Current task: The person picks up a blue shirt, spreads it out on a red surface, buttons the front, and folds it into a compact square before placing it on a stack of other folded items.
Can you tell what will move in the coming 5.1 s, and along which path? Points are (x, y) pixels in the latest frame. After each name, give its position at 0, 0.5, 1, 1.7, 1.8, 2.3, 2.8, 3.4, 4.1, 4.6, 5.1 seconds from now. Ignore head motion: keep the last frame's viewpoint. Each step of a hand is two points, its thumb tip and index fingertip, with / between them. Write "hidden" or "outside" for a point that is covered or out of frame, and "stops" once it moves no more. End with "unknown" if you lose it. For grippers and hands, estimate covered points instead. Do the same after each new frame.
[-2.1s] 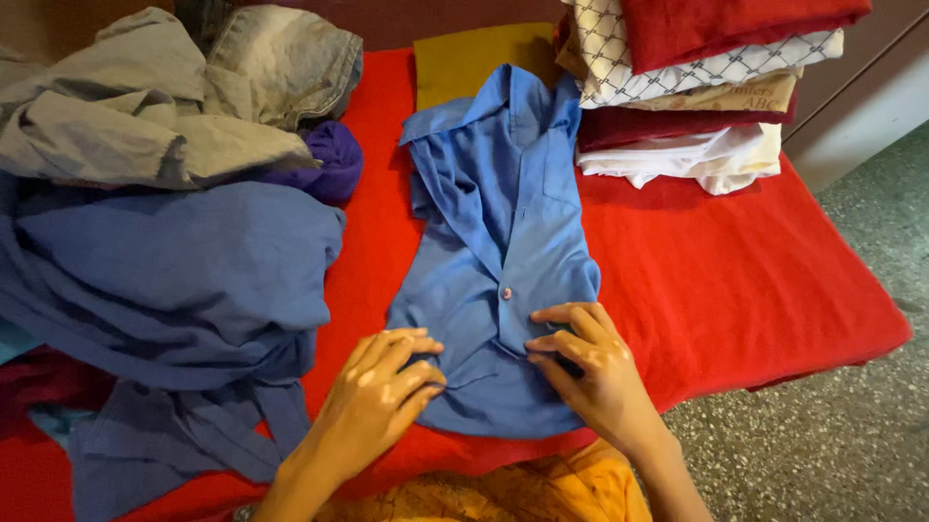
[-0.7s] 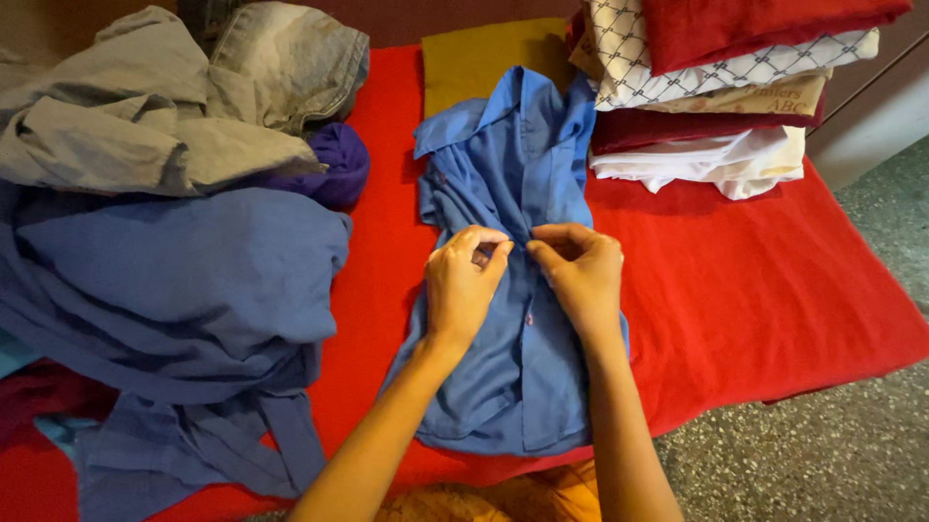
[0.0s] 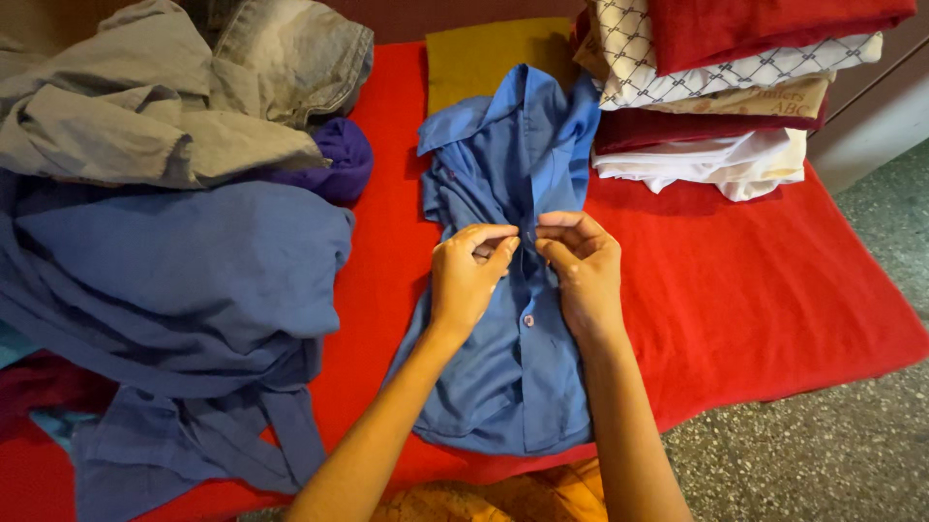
blue button-up shirt: (515, 268) (515, 270) (515, 270) (516, 275) (516, 278) (516, 271) (516, 271) (515, 269) (519, 296) (517, 244) (581, 62)
left hand: (515, 240)/(512, 231) (514, 241)/(516, 231) (512, 243)/(515, 226) (513, 243)/(497, 196) (515, 242)/(492, 194) (509, 240)/(494, 192) (514, 246)/(490, 189) (500, 290)/(478, 210) (349, 397)/(370, 378) (322, 220)/(340, 206) (305, 43)/(341, 8)
right hand: (541, 244)/(542, 223) (536, 237)/(544, 221) (529, 243)/(536, 226) (518, 248)/(529, 227) (516, 250)/(526, 228) (530, 248)/(537, 225) (531, 248)/(540, 232) (542, 249)/(550, 239) (704, 356)/(704, 343) (739, 147)/(739, 147) (801, 85)/(807, 71)

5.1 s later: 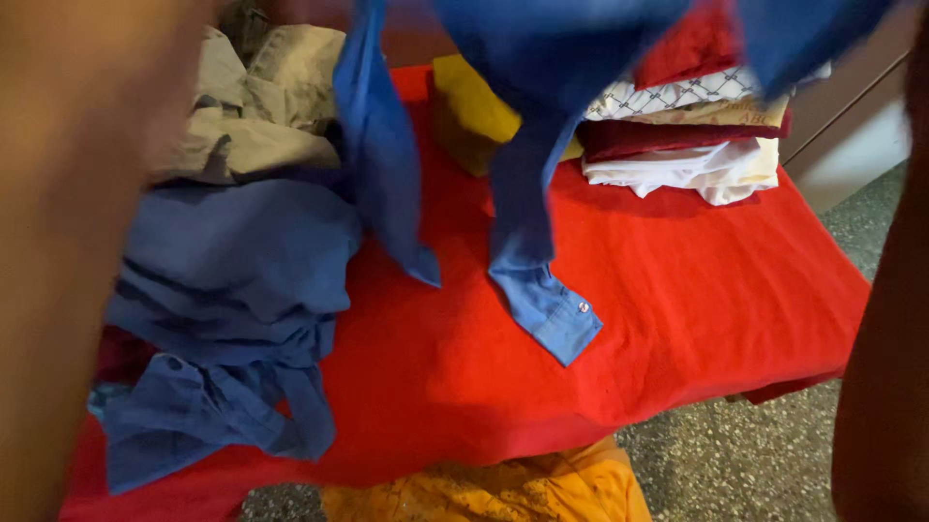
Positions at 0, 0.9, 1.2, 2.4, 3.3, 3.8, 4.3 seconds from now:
blue button-up shirt: (544, 58) (475, 286) (470, 278) (463, 288) (483, 285) (472, 284) (478, 271)
left hand: (316, 44)/(346, 16) (357, 197)/(360, 188) (272, 59)/(290, 18) (517, 222)/(514, 212) (447, 192)/(445, 192) (437, 176)/(427, 167) (446, 166)/(440, 140)
right hand: (732, 76)/(730, 62) (551, 174)/(554, 162) (531, 182)/(521, 163) (530, 282)/(542, 248) (537, 241)/(537, 226) (464, 181)/(483, 173) (492, 159)/(504, 134)

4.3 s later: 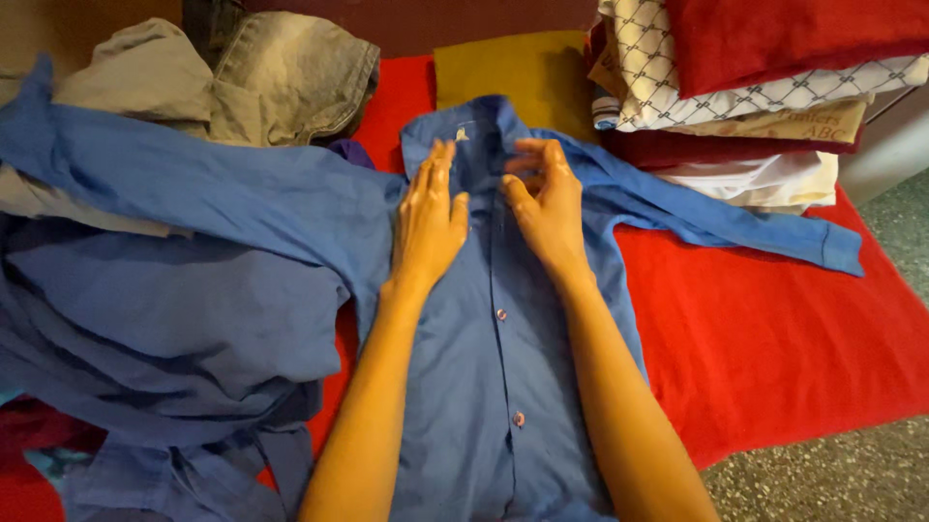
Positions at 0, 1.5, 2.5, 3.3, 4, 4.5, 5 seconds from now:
left hand: (456, 185)/(449, 154) (478, 217)/(480, 200) (477, 225)/(476, 177) (416, 156)/(417, 141) (446, 136)/(429, 85) (438, 219)/(402, 170) (486, 292)/(484, 236)
right hand: (508, 175)/(522, 146) (499, 221)/(496, 222) (494, 225)/(494, 226) (514, 184)/(520, 177) (492, 122)/(503, 87) (558, 218)/(579, 168) (541, 348)/(531, 316)

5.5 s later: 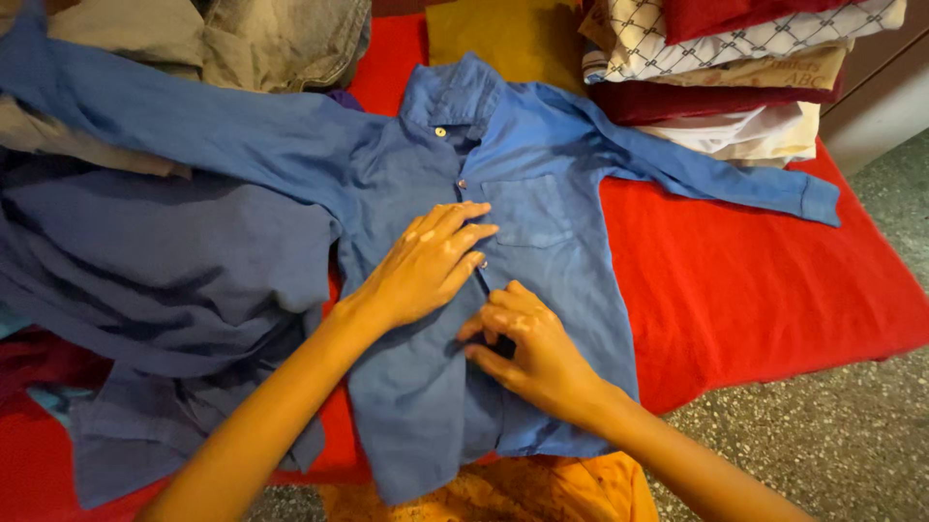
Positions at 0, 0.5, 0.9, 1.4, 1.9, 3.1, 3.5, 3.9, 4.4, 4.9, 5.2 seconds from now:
left hand: (480, 263)/(492, 232) (470, 271)/(487, 235) (473, 300)/(468, 260) (455, 384)/(437, 378) (451, 426)/(438, 417) (449, 482)/(455, 444) (456, 436)/(438, 422) (456, 431)/(434, 433) (488, 502)/(501, 452) (472, 396)/(467, 370) (505, 285)/(476, 223)
right hand: (470, 361)/(472, 348) (460, 418)/(453, 402) (475, 312)/(474, 322) (487, 364)/(484, 339) (476, 414)/(465, 335) (491, 512)/(487, 489) (521, 474)/(519, 442) (530, 464)/(507, 443) (565, 442)/(570, 429) (504, 489)/(506, 469) (504, 331)/(507, 268)

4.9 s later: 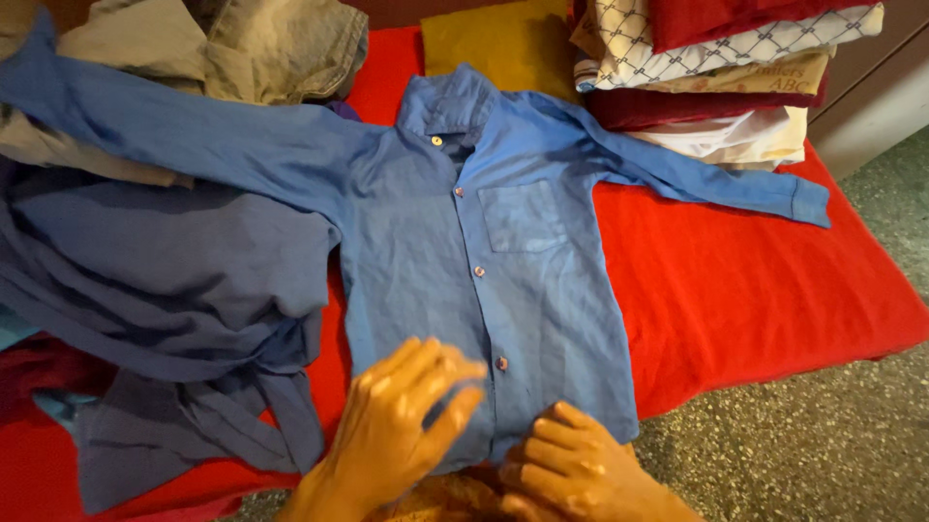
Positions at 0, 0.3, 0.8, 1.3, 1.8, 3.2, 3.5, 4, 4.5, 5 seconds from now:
left hand: (473, 394)/(468, 368) (504, 285)/(475, 225) (436, 202)/(395, 159) (427, 112)/(442, 82) (436, 98)/(435, 70) (470, 259)/(463, 197) (471, 260)/(464, 199) (474, 269)/(476, 224) (477, 277)/(456, 226) (520, 455)/(536, 432)
right hand: (507, 487)/(508, 467) (504, 331)/(506, 268) (511, 256)/(547, 194) (443, 142)/(471, 107) (474, 95)/(482, 86) (698, 214)/(714, 189) (770, 230)/(783, 224) (786, 194)/(786, 203) (580, 307)/(577, 289) (636, 401)/(645, 385)

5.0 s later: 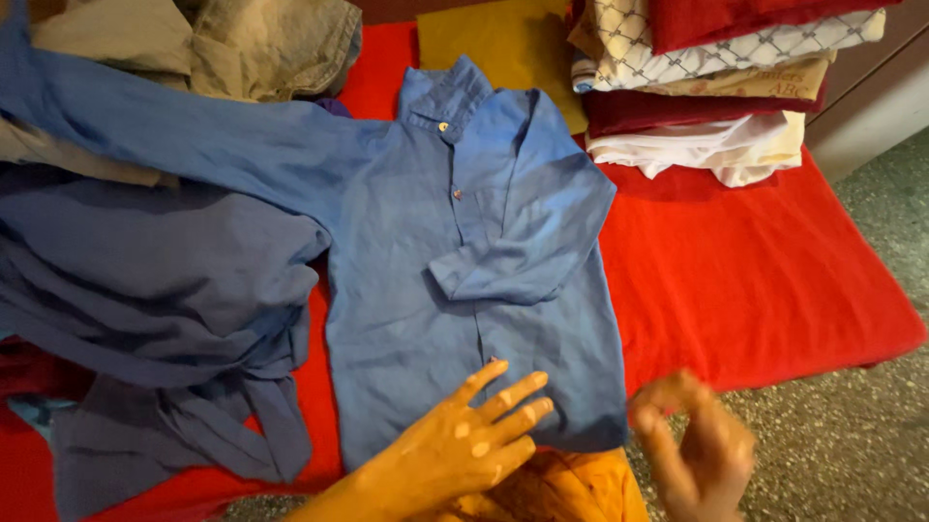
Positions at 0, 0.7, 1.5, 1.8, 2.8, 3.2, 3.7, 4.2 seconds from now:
left hand: (512, 464)/(528, 441) (521, 398)/(519, 392) (538, 472)/(538, 453) (564, 351)/(556, 334) (564, 133)/(564, 94) (502, 230)/(465, 223) (479, 297)/(464, 271) (514, 359)/(533, 338)
right hand: (629, 410)/(639, 394) (661, 392)/(662, 363) (677, 400)/(670, 382) (657, 420)/(649, 375) (655, 417)/(652, 403) (646, 405)/(654, 393) (573, 386)/(579, 359) (597, 365)/(576, 317)

